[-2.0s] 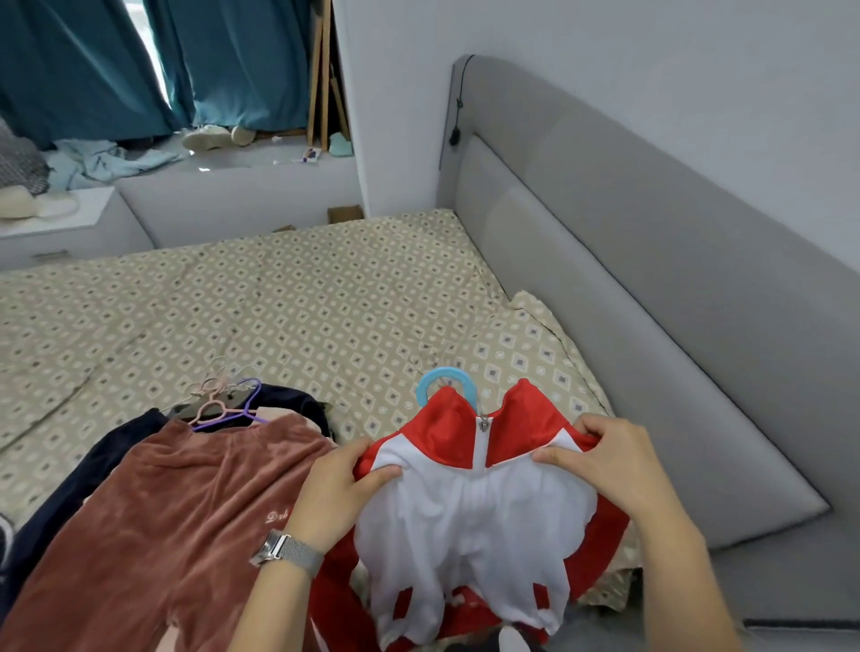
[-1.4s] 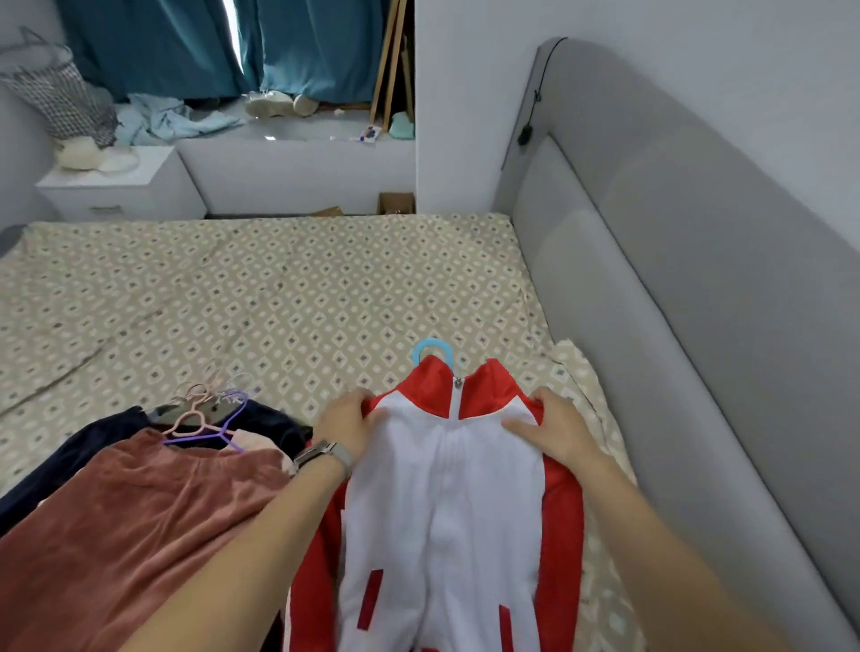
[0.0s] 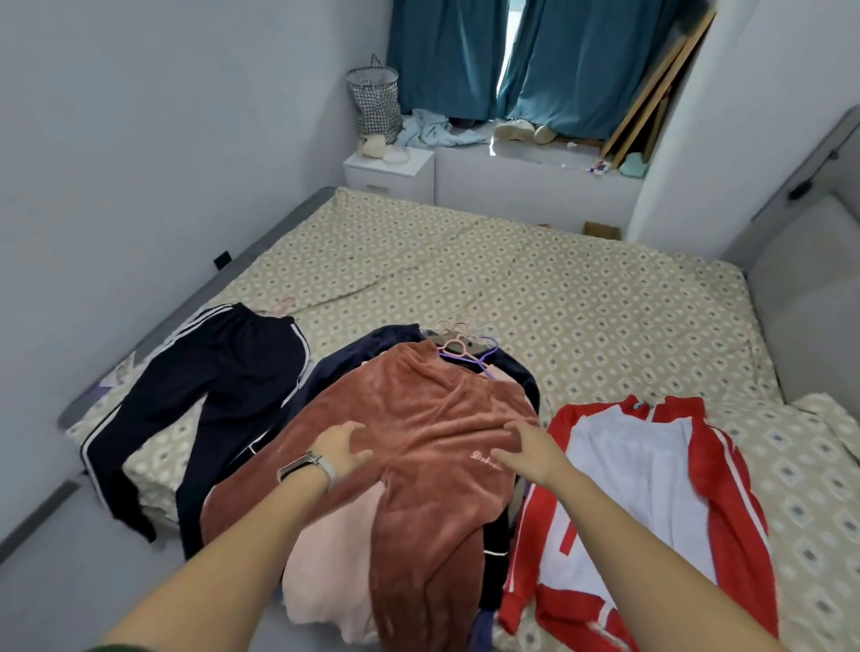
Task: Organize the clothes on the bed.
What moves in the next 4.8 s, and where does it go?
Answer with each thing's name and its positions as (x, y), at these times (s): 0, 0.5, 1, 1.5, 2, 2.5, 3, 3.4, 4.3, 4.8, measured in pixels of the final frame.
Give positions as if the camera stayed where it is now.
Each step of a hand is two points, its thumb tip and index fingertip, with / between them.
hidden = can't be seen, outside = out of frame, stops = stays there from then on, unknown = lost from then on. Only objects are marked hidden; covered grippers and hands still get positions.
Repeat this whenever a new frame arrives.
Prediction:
rust velvet pants: (403, 457) (403, 457) (403, 457) (403, 457) (412, 446) (415, 414) (375, 429) (239, 498) outside outside
left hand: (372, 454)/(362, 427) (340, 455)/(335, 430) (378, 396)/(371, 375) (401, 389)/(395, 374) (393, 396)/(388, 383) (391, 352)/(382, 324) (357, 352)/(334, 364) (141, 418)/(127, 433) outside outside
right hand: (489, 454)/(505, 428) (464, 451)/(484, 430) (479, 404)/(494, 394) (489, 393)/(504, 386) (479, 390)/(494, 396) (460, 354)/(481, 363) (438, 376)/(466, 387) (297, 423)/(336, 410) outside outside

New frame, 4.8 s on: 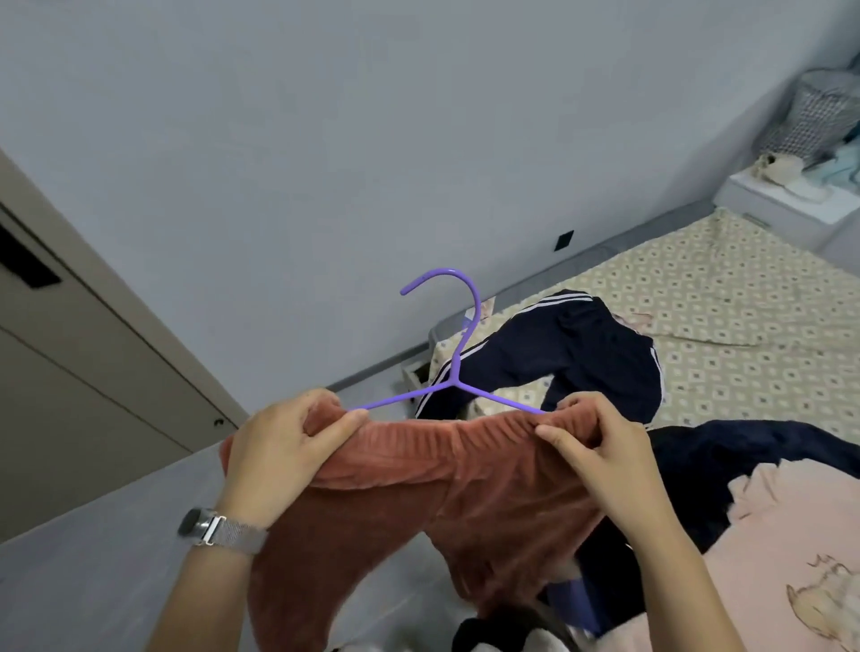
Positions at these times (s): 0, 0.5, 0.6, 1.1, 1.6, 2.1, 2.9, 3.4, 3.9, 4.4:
rust velvet pants: (430, 504) (509, 346) (536, 335) (590, 311) (570, 361) (566, 368) (590, 366) stops
pink cat-print T-shirt: (793, 571) (793, 571) (793, 571) (793, 571) (793, 571) (793, 571) (793, 571) (793, 571) (793, 571) (785, 611)
left hand: (363, 413)/(340, 425) (484, 289)/(464, 297) (511, 280)/(487, 291) (574, 278)/(573, 266) (578, 306)/(576, 299) (574, 329)/(586, 320) (817, 464)/(829, 438) (844, 470)/(846, 451) outside outside
right hand: (539, 430)/(558, 413) (606, 332)/(628, 325) (619, 334)/(651, 324) (658, 309)/(672, 319) (646, 357)/(657, 349) (647, 388)/(657, 389) outside outside outside outside

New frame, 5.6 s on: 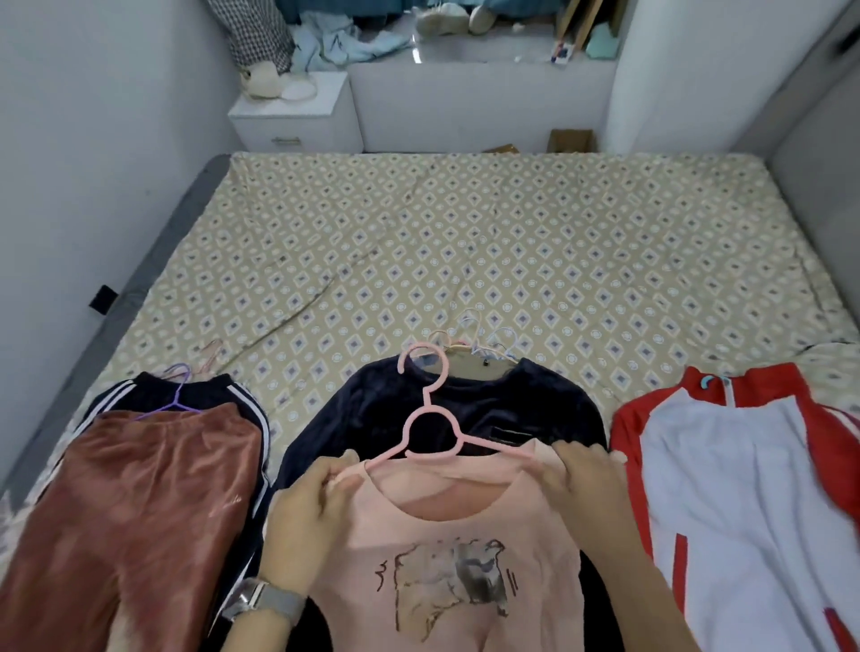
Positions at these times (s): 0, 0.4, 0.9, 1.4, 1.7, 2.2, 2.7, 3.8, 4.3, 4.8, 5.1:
pink cat-print T-shirt: (450, 571) outside outside outside outside outside outside (806, 573) (745, 537) (741, 535) (771, 515)
left hand: (363, 478)/(354, 487) outside unknown
right hand: (529, 462)/(563, 483) outside unknown

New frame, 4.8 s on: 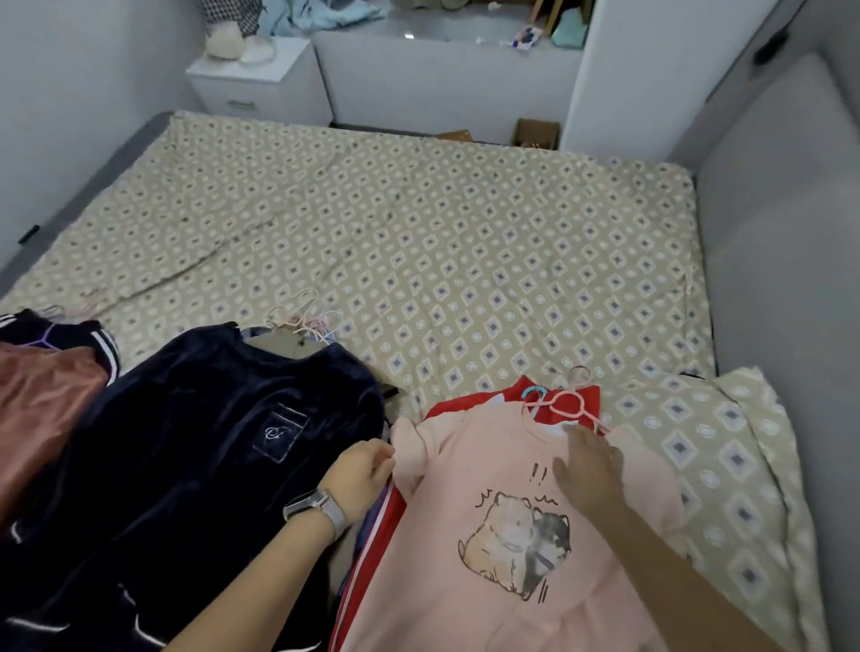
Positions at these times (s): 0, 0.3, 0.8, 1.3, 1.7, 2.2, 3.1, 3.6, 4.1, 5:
pink cat-print T-shirt: (517, 544) (543, 530) stops
navy velvet top: (202, 484) (202, 484) (202, 484) (202, 484) (202, 484) (224, 473) (155, 482) outside outside outside
left hand: (390, 456)/(393, 447) (297, 480)/(305, 468) (63, 523)/(85, 492) (68, 513)/(89, 488) (137, 444)/(150, 420) (171, 417)/(180, 399) (67, 393)/(69, 376) outside outside unknown
right hand: (559, 454)/(567, 421) (455, 491)/(456, 461) (272, 526)/(293, 499) (247, 495)/(273, 472) (300, 428)/(332, 406) (332, 382)/(363, 361) (214, 387)/(239, 400) outside/(14, 566) outside unknown

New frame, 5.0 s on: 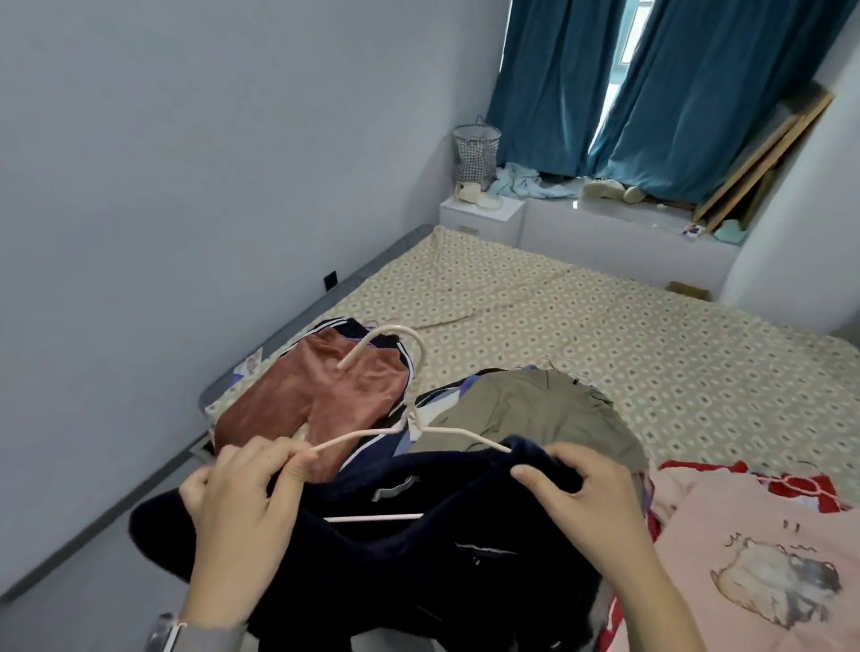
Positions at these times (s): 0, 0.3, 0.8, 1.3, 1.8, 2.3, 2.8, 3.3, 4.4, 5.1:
navy velvet top: (403, 551) (342, 597) (220, 601) (97, 523) (172, 391) (255, 355) (293, 330) (333, 366) (352, 380) (352, 380)
left hand: (308, 446)/(321, 455) (177, 531)/(201, 516) outside/(19, 532) outside (43, 292)/(62, 303) (208, 255)/(210, 265) (275, 246)/(278, 250) (321, 298)/(323, 294) (358, 341)/(376, 332) (421, 430)/(441, 414)
right hand: (515, 467)/(536, 482) (447, 479)/(463, 482) (300, 449)/(310, 450) (180, 397)/(193, 404) (234, 308)/(246, 314) (327, 301)/(337, 311) (351, 282)/(354, 288) (382, 310)/(390, 320) (406, 399)/(435, 396) (484, 545)/(527, 543)

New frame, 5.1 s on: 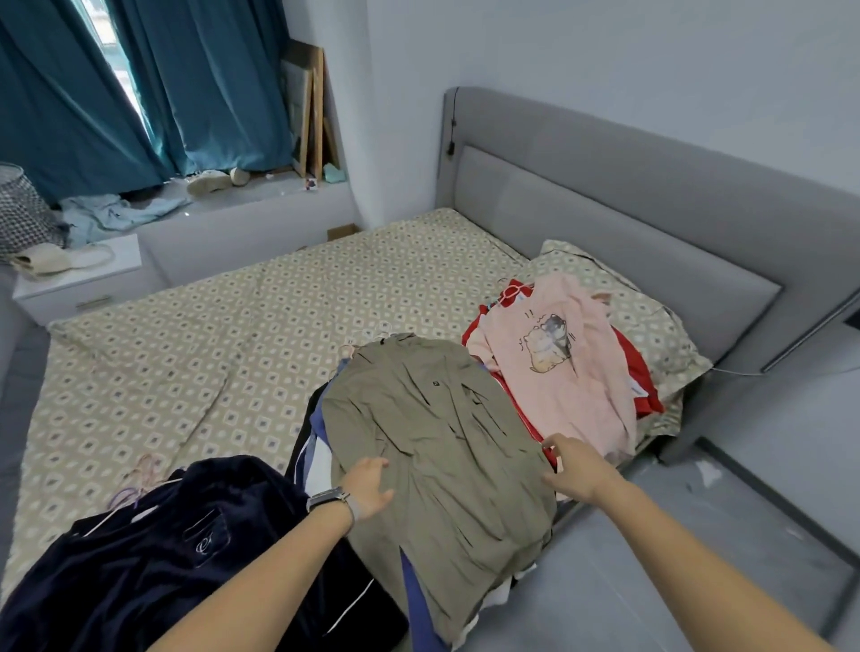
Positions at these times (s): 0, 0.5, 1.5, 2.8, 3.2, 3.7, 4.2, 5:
olive zip jacket: (443, 464) (443, 464) (443, 464) (429, 467) (433, 443) (449, 431) (452, 438) (477, 462)
left hand: (395, 485)/(383, 456) (403, 414)/(390, 398) (412, 362)/(393, 360) (402, 391)/(384, 391) (420, 389)/(403, 393) (399, 340)/(378, 343) (400, 366)/(409, 373) (414, 435)/(417, 440)
right hand: (540, 478)/(543, 445) (522, 392)/(521, 373) (465, 347)/(462, 347) (407, 350)/(419, 354) (419, 329)/(442, 330) (439, 317)/(466, 315) (451, 329)/(476, 330) (479, 367)/(503, 363)

